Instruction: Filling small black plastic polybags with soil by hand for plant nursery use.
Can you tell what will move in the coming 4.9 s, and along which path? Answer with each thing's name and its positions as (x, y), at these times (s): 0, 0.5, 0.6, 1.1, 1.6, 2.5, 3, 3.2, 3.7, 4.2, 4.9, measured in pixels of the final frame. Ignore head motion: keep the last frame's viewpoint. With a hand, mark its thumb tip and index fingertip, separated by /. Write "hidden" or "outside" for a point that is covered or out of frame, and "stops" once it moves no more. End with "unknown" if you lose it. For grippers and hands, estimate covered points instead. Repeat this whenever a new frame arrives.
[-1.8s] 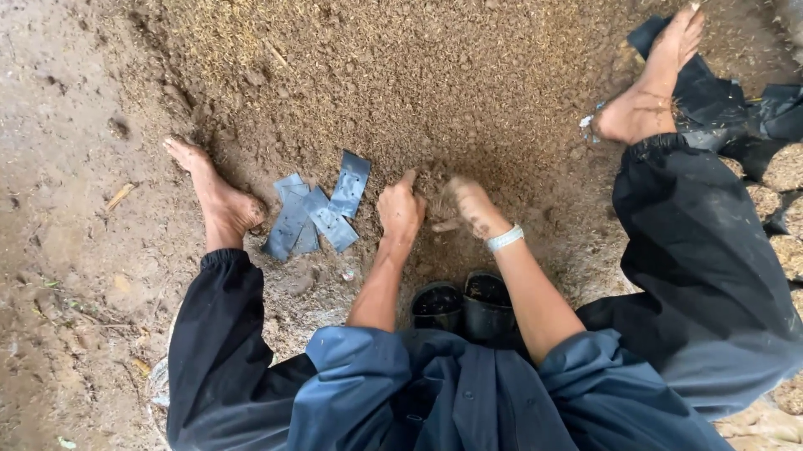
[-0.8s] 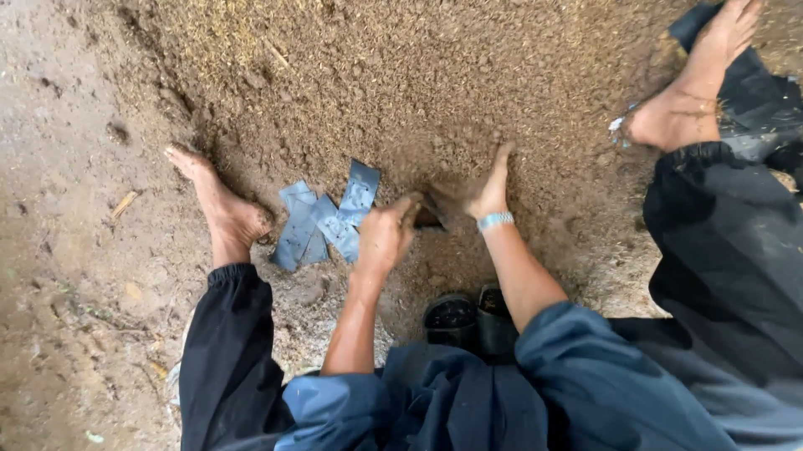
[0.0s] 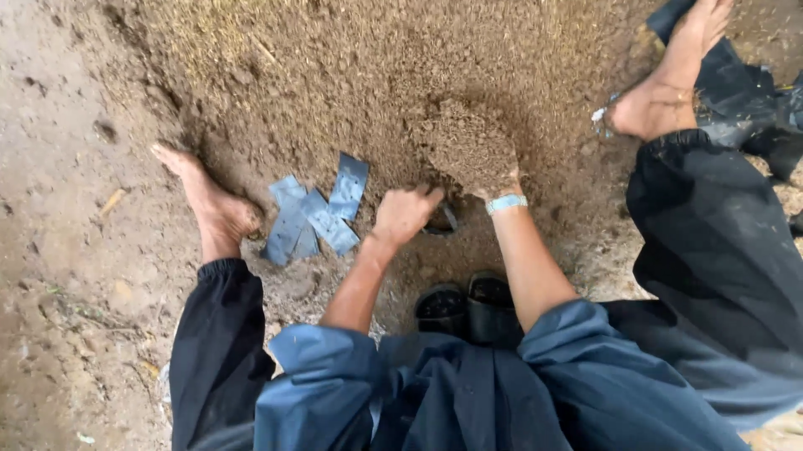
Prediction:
left hand: (428, 198)/(436, 196) (422, 200)/(430, 188) (414, 203)/(421, 190) (425, 206)/(429, 191) (374, 151)/(383, 137) (439, 139)/(434, 114) (438, 226)/(418, 194) (435, 203)/(442, 185) (430, 193)/(435, 193) (421, 192)/(427, 182) (414, 200)/(424, 194)
right hand: (506, 133)/(466, 134) (478, 173)/(444, 178) (471, 175)/(441, 182) (445, 218)/(461, 211) (522, 84)/(500, 89) (532, 98)/(516, 92) (526, 165)/(499, 160) (518, 174)/(496, 170) (519, 171)/(490, 160) (453, 185)/(447, 175) (492, 216)/(438, 243)

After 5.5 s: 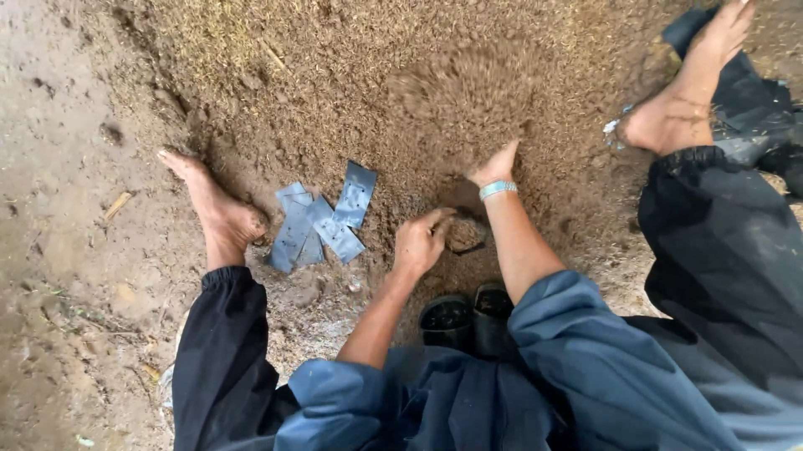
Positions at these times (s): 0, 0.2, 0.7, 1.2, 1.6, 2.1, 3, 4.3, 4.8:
open black polybag for soil: (464, 233) (452, 237) (457, 244) (457, 238) (461, 237) (444, 228) (462, 251) (478, 241) (461, 244)
left hand: (446, 221)/(453, 214) (443, 225)/(437, 225) (445, 225)/(449, 224) (440, 235)/(444, 216) (440, 239)/(441, 221) (440, 226)/(441, 218) (487, 181)/(475, 142) (488, 250)/(480, 234) (453, 251)/(441, 256)
right hand: (513, 139)/(485, 134) (532, 129)/(500, 124) (525, 194)/(490, 187) (470, 242)/(475, 226) (478, 234)/(481, 216) (461, 226)/(466, 226) (516, 131)/(501, 135) (499, 223)/(495, 212) (470, 234)/(491, 233)

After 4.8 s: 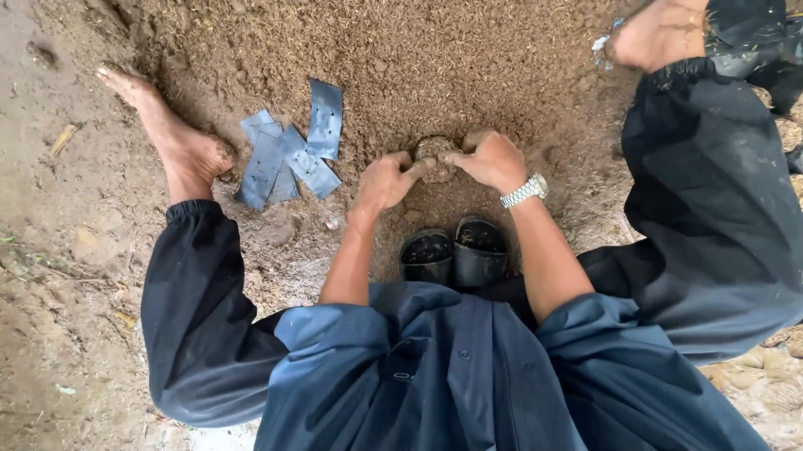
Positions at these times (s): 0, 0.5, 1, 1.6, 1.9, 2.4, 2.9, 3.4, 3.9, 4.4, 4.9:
left hand: (428, 168)/(415, 176) (423, 155)/(418, 167) (452, 184)/(413, 137) (445, 180)/(415, 131) (453, 178)/(414, 133) (473, 151)/(456, 108) (386, 111)/(375, 94) (423, 113)/(418, 70) (464, 184)/(408, 126) (456, 175)/(423, 135) (473, 152)/(467, 125)
right hand: (444, 149)/(467, 149) (455, 148)/(463, 139) (472, 150)/(471, 137) (431, 139)/(432, 130) (418, 138)/(429, 134) (486, 120)/(483, 121) (516, 119)/(484, 138) (487, 49)/(444, 57) (440, 135)/(438, 114) (470, 115)/(470, 109) (509, 111)/(505, 112)

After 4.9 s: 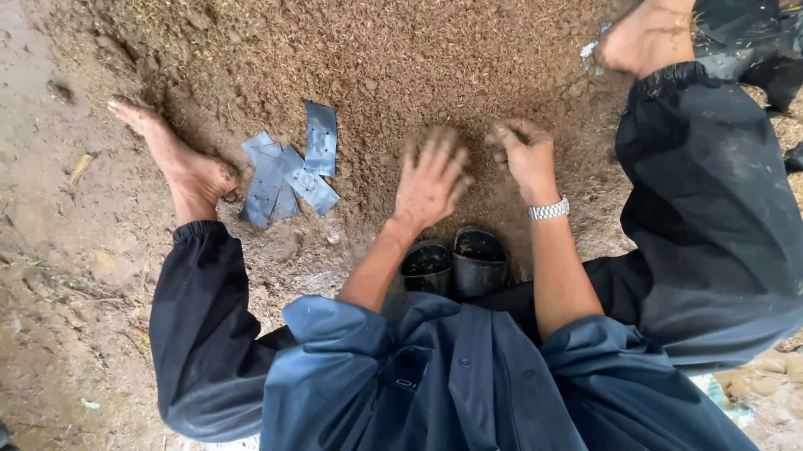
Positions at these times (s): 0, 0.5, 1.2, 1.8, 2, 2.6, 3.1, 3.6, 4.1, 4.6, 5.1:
open black polybag for soil: hidden hidden hidden (430, 170) (432, 173) (428, 174) (391, 166) (417, 173) (418, 167) (414, 172) (424, 160)
left hand: (467, 171)/(460, 145) (474, 166)/(463, 127) (472, 130)/(439, 87) (422, 174)/(404, 197) (421, 174)/(406, 196) (438, 199)/(408, 178) (421, 184)/(378, 137) (436, 193)/(410, 145) (449, 181)/(405, 136) (447, 181)/(396, 132) (413, 119)/(410, 124)
right hand: (500, 130)/(496, 131) (494, 135)/(492, 134) (494, 142)/(496, 132) (442, 170)/(460, 162) (446, 171)/(457, 162) (487, 164)/(456, 189) (501, 149)/(432, 175) outside (447, 85)/(442, 86) (414, 160)/(416, 150) (474, 140)/(478, 133)

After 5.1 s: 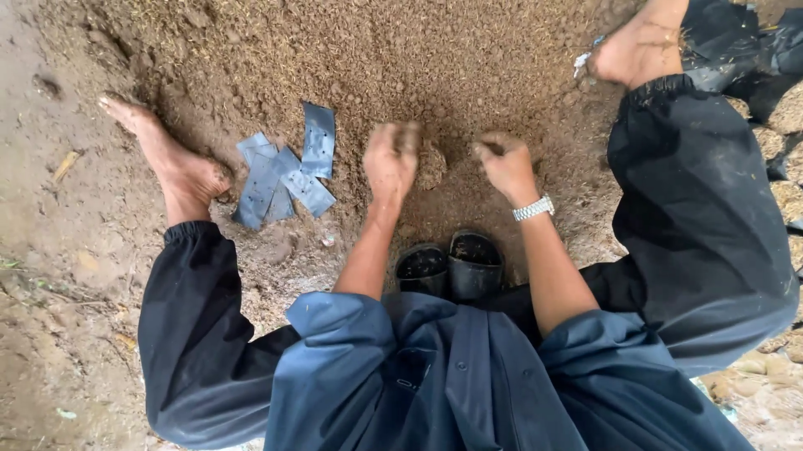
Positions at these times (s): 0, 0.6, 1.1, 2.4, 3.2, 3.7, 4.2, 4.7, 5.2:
open black polybag for soil: (428, 165) (428, 165) (430, 175) (432, 177) (437, 177) (432, 157) (451, 74) outside (692, 298)
left hand: (416, 128)/(412, 132) (408, 146)/(399, 121) (440, 216)/(406, 159) (448, 195)/(423, 149) (451, 172)/(438, 155) (454, 180)/(420, 143) (476, 124)/(443, 53) (451, 108)/(453, 102) (495, 138)/(497, 124)
right hand: (475, 149)/(479, 143) (473, 143)/(473, 143) (470, 146)/(434, 128) (470, 144)/(428, 140) (482, 135)/(443, 138) (438, 167)/(443, 133) (447, 140)/(453, 21) (774, 220)/outside (669, 290)/(708, 292)

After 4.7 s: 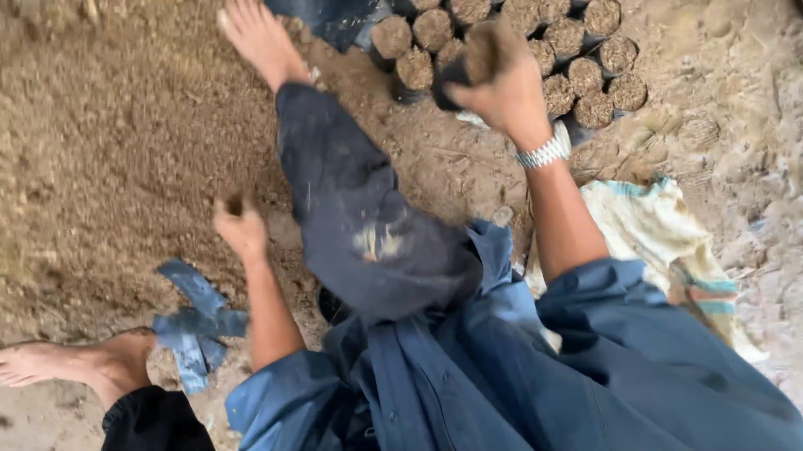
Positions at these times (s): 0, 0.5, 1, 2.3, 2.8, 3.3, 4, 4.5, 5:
open black polybag for soil: (472, 68) (557, 147) (595, 123) hidden hidden hidden hidden hidden hidden
flat empty black polybag: (193, 287) (193, 287) (193, 287) (193, 287) (193, 287) (193, 287) (180, 283) (187, 277) (217, 283)
left hand: (250, 194)/(245, 190) (321, 175)/(315, 165) (362, 169)/(357, 153) (280, 251)/(257, 239) (301, 267)/(283, 254) (248, 263)/(242, 253) (187, 273)/(178, 282) (158, 264)/(174, 268) (167, 252)/(190, 251)
right hand: (454, 87)/(476, 30) (540, 156)/(568, 131) (569, 153)/(600, 147) unknown

